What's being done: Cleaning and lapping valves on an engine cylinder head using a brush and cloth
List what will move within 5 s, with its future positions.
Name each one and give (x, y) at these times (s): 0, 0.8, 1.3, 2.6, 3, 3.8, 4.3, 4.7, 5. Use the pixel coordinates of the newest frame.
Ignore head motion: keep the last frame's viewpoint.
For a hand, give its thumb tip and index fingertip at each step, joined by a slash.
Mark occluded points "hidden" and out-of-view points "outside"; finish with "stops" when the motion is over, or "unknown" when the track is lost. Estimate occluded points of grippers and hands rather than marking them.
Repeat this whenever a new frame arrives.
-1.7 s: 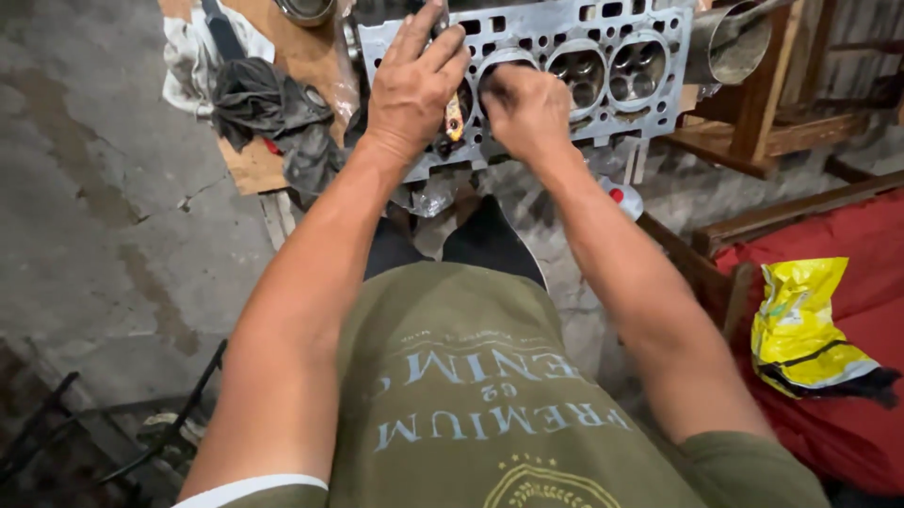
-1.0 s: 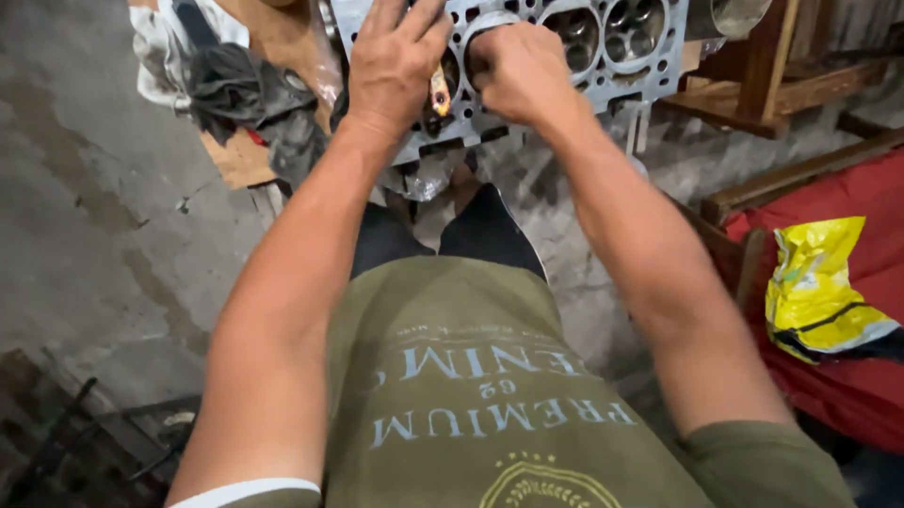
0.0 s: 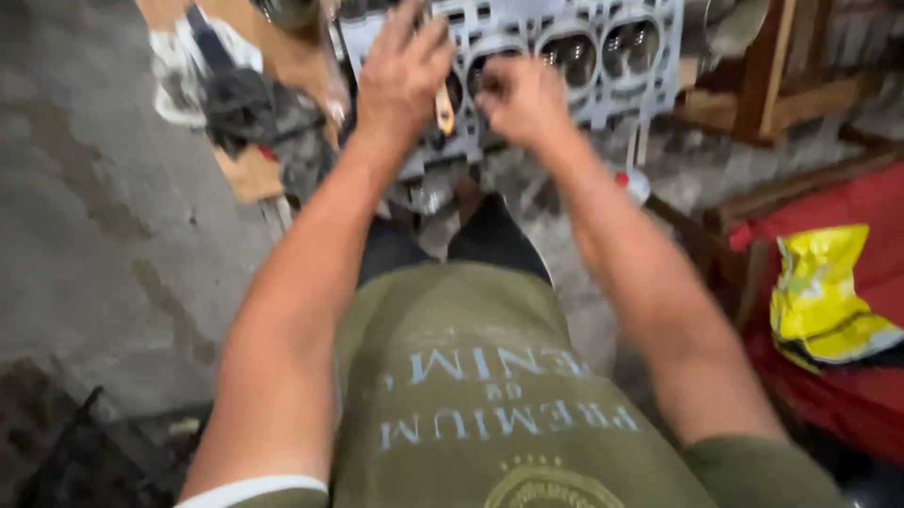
paintbrush with yellow and red handle: (444, 93) (433, 91) (430, 85) (425, 78) (420, 76) (428, 78) stops
small dark scouring pad: (487, 85) (463, 67) (459, 49) (505, 65) (499, 58) (487, 47) (472, 43) (483, 43) (532, 40)
left hand: (448, 59)/(450, 47) (433, 47)/(436, 37) (426, 46)/(430, 28) (425, 54)/(427, 28) (421, 45)/(425, 22) (420, 47)/(427, 28) stops
right hand: (479, 92)/(481, 90) (471, 57)/(474, 62) (460, 51)/(472, 52) (493, 79)/(505, 85) (467, 40)/(468, 47) (498, 47)/(491, 54) (475, 42)/(476, 40) (485, 33)/(488, 38) (533, 32)/(528, 40)

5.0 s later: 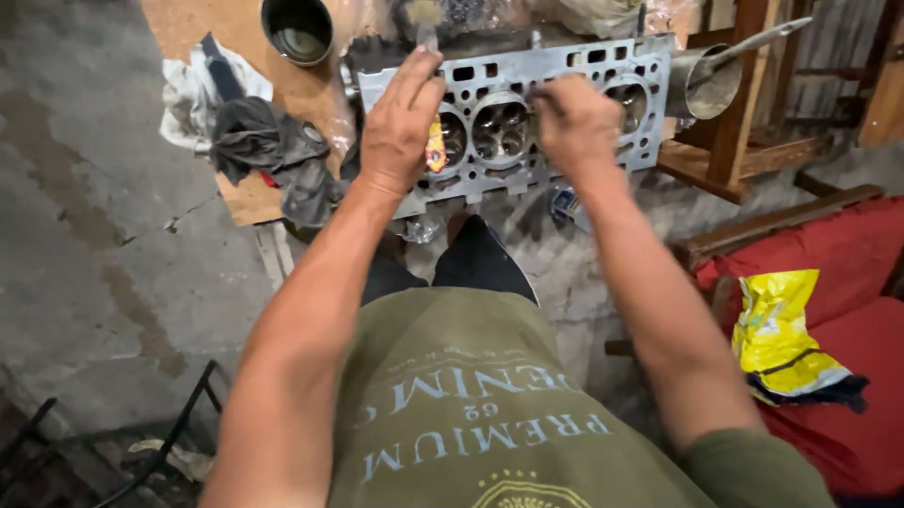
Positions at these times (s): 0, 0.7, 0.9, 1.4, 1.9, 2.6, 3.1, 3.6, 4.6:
paintbrush with yellow and red handle: (435, 127) (433, 122) (429, 116) (435, 124) (435, 123) (429, 122) (435, 129) (434, 128) (205, 306)
small dark scouring pad: (538, 95) (533, 101) (533, 93) (529, 100) (525, 131) (621, 96) (599, 93) (518, 125) (559, 6)
left hand: (434, 96)/(443, 82) (433, 90)/(441, 79) (431, 91)/(438, 74) (435, 88)/(442, 81) (436, 93)/(444, 76) (438, 90)/(440, 78) (435, 88)/(440, 80) (435, 91)/(440, 83) (223, 286)/(211, 285)
right hand: (539, 87)/(534, 94) (534, 107)/(540, 108) (539, 105)/(550, 109) (546, 98)/(537, 113) (554, 120)/(539, 132) (617, 101)/(618, 101) (598, 98)/(605, 98) (524, 121)/(531, 128) (539, 11)/outside

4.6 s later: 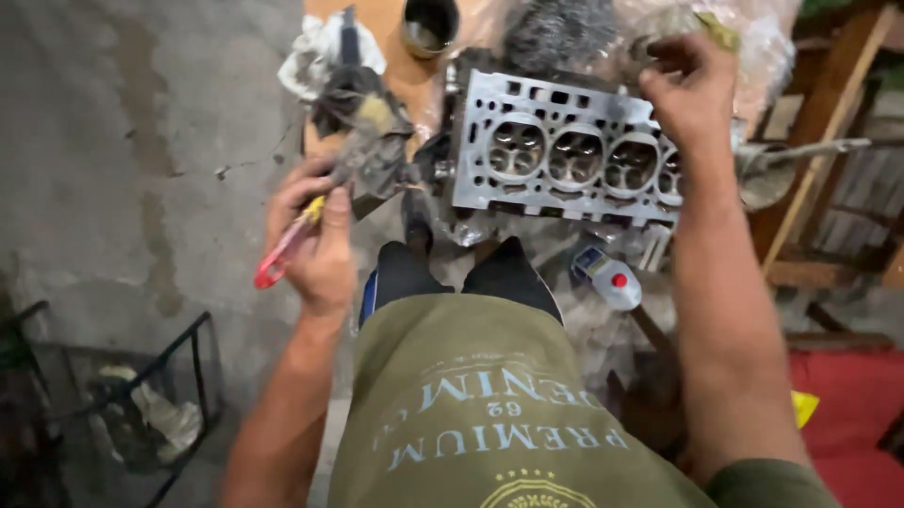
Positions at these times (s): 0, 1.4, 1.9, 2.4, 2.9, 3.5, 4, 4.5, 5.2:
paintbrush with yellow and red handle: (316, 205) (456, 12) (447, 14) (567, 32) (641, 169) (567, 164) (619, 184) (633, 170) (624, 163)
open tin can: (429, 25) (431, 1) (444, 42) (481, 64) (459, 114) (434, 173) (419, 189) (431, 188) (436, 184)
left hand: (338, 192)/(327, 189) (454, 42)/(445, 11) (440, 69)/outside (456, 82)/(435, 19) unknown
right hand: (645, 60)/(655, 49) (451, 21)/outside (438, 11)/(437, 8) (508, 13)/(536, 31) (634, 157)/(625, 158) (563, 154)/(562, 161) (616, 174)/(612, 180) (625, 171)/(625, 169) (622, 170)/(622, 176)

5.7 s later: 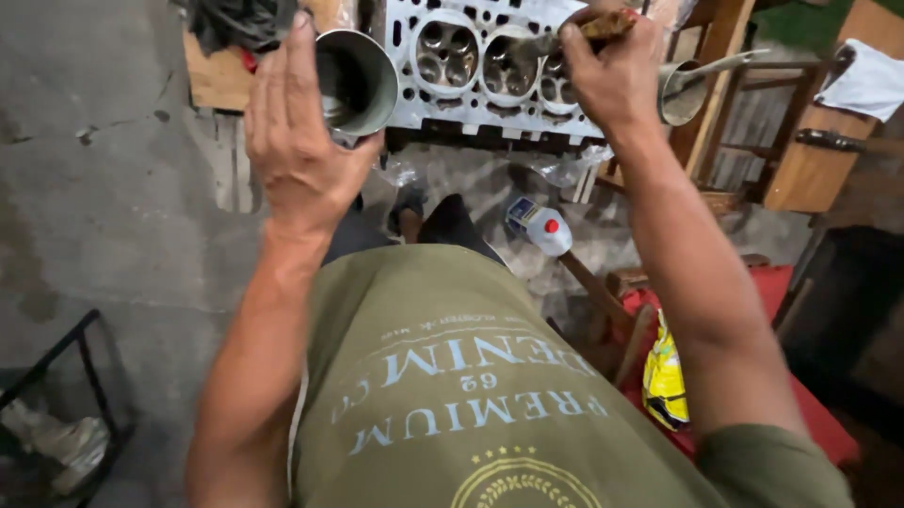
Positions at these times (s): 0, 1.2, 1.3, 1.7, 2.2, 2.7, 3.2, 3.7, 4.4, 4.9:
paintbrush with yellow and red handle: (568, 37) (556, 65) (561, 53) (555, 52) (663, 20) (624, 87) (685, 78) (735, 71) (618, 60) (579, 61)
open tin can: (352, 83) (364, 70) (374, 79) (432, 102) (463, 98) (576, 76) hidden hidden (478, 82) (447, 78)
left hand: (397, 132)/(306, 36) (396, 87)/(320, 8) (400, 93)/(334, 15) (452, 118)/(396, 53) (474, 114)/(439, 61) (536, 117)/(582, 35) unknown
right hand: (562, 43)/(562, 57) (548, 66)/(544, 70) (559, 49)/(562, 57) (542, 51)/(542, 58) (657, 9)/(666, 5) (614, 78)/(610, 87) unknown

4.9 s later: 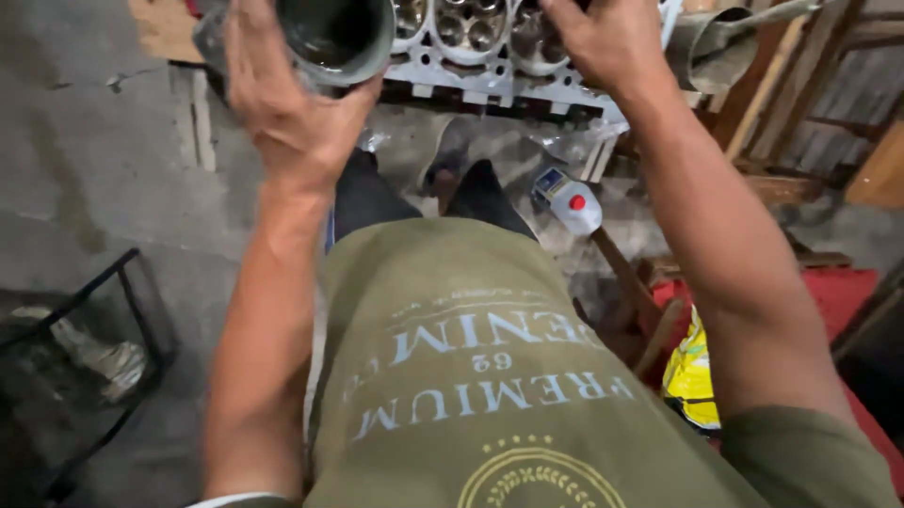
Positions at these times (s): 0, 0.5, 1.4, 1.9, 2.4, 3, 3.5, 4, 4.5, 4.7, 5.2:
paintbrush with yellow and red handle: (548, 11) (557, 17) (577, 30) (596, 17) (625, 46) (606, 14) (611, 45) (616, 51) (605, 53) (604, 41) (621, 113)
open tin can: (333, 34) (365, 37) (388, 26) (403, 30) (410, 22) (387, 5) outside outside outside outside (426, 3)
left hand: (384, 45)/outside (408, 31)/outside (424, 61)/outside (440, 50)/outside (440, 52)/outside (425, 37)/outside (439, 27)/outside (446, 29)/outside (424, 22)/outside (414, 23)/outside (432, 71)/outside

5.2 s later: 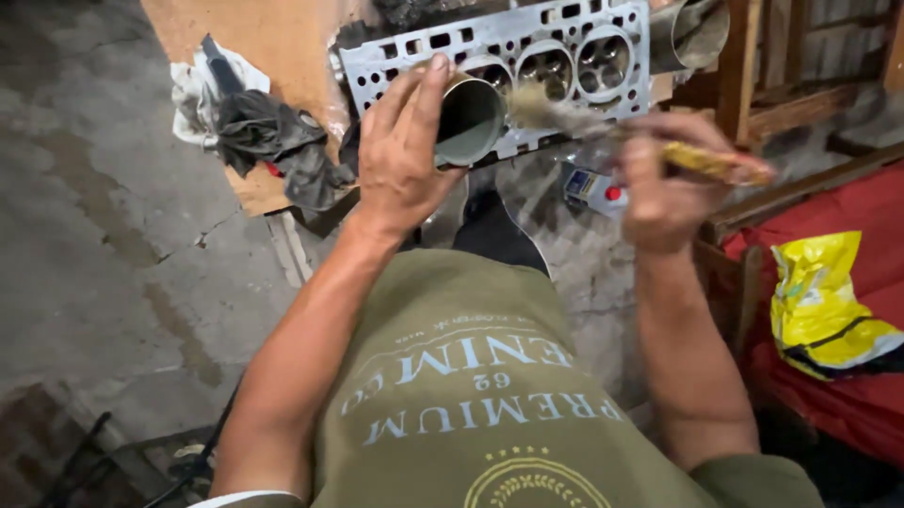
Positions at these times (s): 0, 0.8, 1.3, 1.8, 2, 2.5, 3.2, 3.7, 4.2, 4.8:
paintbrush with yellow and red handle: (638, 140) (725, 125) (665, 93) (665, 95) (660, 85) (650, 78) (646, 70) (637, 55) (607, 83) (654, 70)
open tin can: (459, 116) (559, 94) (546, 77) (539, 63) (537, 57) (543, 47) (549, 48) (530, 59) (575, 25) (522, 39)
left hand: (470, 154)/(432, 73) (553, 111)/(555, 53) (556, 94)/(536, 42) (547, 83)/(523, 21) (534, 79)/(522, 12) (548, 64)/outside (548, 74)/(531, 6) (541, 81)/(512, 15) (564, 56)/(588, 16) (520, 63)/(530, 2)
right hand: (637, 129)/(637, 125) (724, 125)/(716, 118) (656, 91)/(650, 87) (658, 87)/(653, 78) (659, 82)/(652, 80) (657, 71)/(646, 70) (651, 62)/(643, 62) (640, 59)/(632, 52) (598, 78)/(595, 73) (644, 74)/(632, 76)

